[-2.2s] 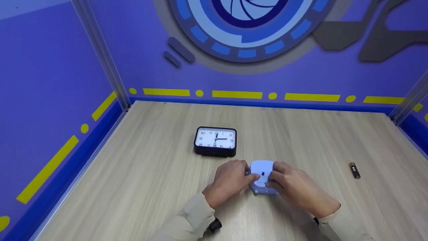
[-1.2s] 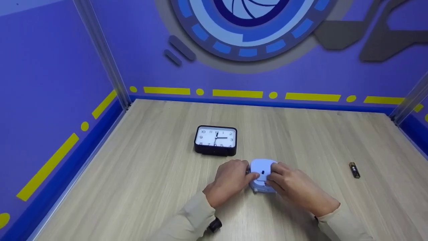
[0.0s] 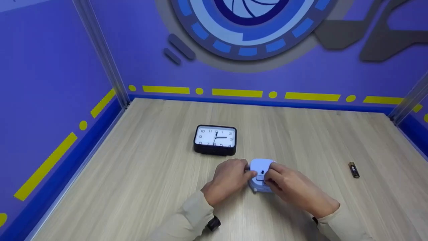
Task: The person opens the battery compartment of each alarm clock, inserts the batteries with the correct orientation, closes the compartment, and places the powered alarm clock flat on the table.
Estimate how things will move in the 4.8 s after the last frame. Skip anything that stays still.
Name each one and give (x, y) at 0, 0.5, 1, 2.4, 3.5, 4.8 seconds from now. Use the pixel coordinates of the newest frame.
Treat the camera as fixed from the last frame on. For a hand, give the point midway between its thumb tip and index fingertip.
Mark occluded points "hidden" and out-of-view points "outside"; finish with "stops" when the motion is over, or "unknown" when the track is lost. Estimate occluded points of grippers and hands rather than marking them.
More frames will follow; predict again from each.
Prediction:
light blue battery cover: (261, 178) (262, 178) (262, 178) (276, 165) (287, 169) (288, 171)
right hand: (270, 184) (270, 184) (271, 185) (285, 169) (294, 173) (295, 175)

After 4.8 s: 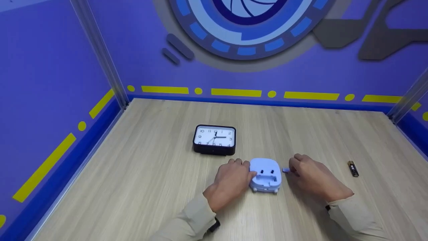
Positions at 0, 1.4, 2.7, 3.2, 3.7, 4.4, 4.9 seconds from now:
black and gold battery: (353, 169) hidden hidden hidden hidden (342, 159) (338, 158)
right hand: (295, 174) (330, 155) (348, 164) (357, 169) (353, 170) (347, 168) (341, 168)

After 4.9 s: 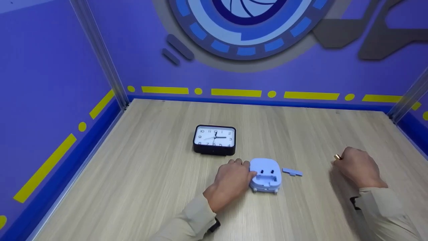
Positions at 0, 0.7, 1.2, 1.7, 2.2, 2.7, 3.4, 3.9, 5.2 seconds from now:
black and gold battery: (338, 158) (332, 155) (329, 156) (321, 157) (315, 159) (309, 162) (304, 163) (300, 166) (291, 171)
right hand: (342, 168) (335, 163) (331, 163) (323, 163) (316, 165) (310, 167) (304, 169) (300, 171) (291, 174)

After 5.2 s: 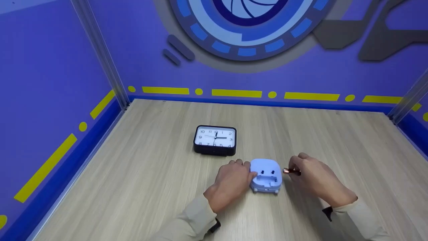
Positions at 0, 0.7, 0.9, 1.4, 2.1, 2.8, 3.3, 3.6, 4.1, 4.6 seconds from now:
black and gold battery: (292, 171) (289, 172) (289, 172) (284, 174) (275, 178) (269, 179) (268, 179) stops
right hand: (292, 175) (291, 176) (291, 176) (286, 176) (276, 182) (273, 182) (279, 179) (279, 180) (277, 181) (275, 181)

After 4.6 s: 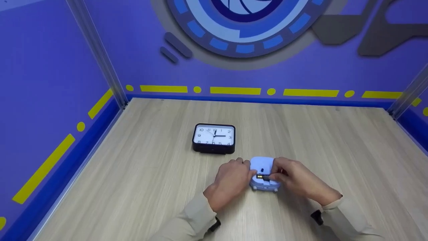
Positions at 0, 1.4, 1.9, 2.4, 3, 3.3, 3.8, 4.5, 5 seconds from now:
right hand: (274, 179) (276, 178) (279, 174) (296, 164) (301, 163) (295, 167) (292, 172) (294, 172) (297, 171)

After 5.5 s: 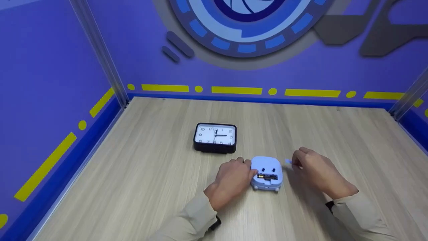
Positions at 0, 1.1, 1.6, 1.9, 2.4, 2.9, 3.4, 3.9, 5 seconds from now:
light blue battery cover: (290, 162) (266, 172) (262, 177) (263, 176) (262, 176) (262, 176) (262, 179) (262, 179) (267, 179)
right hand: (298, 168) (277, 180) (272, 183) (273, 183) (272, 182) (271, 182) (270, 179) (270, 180) (277, 168)

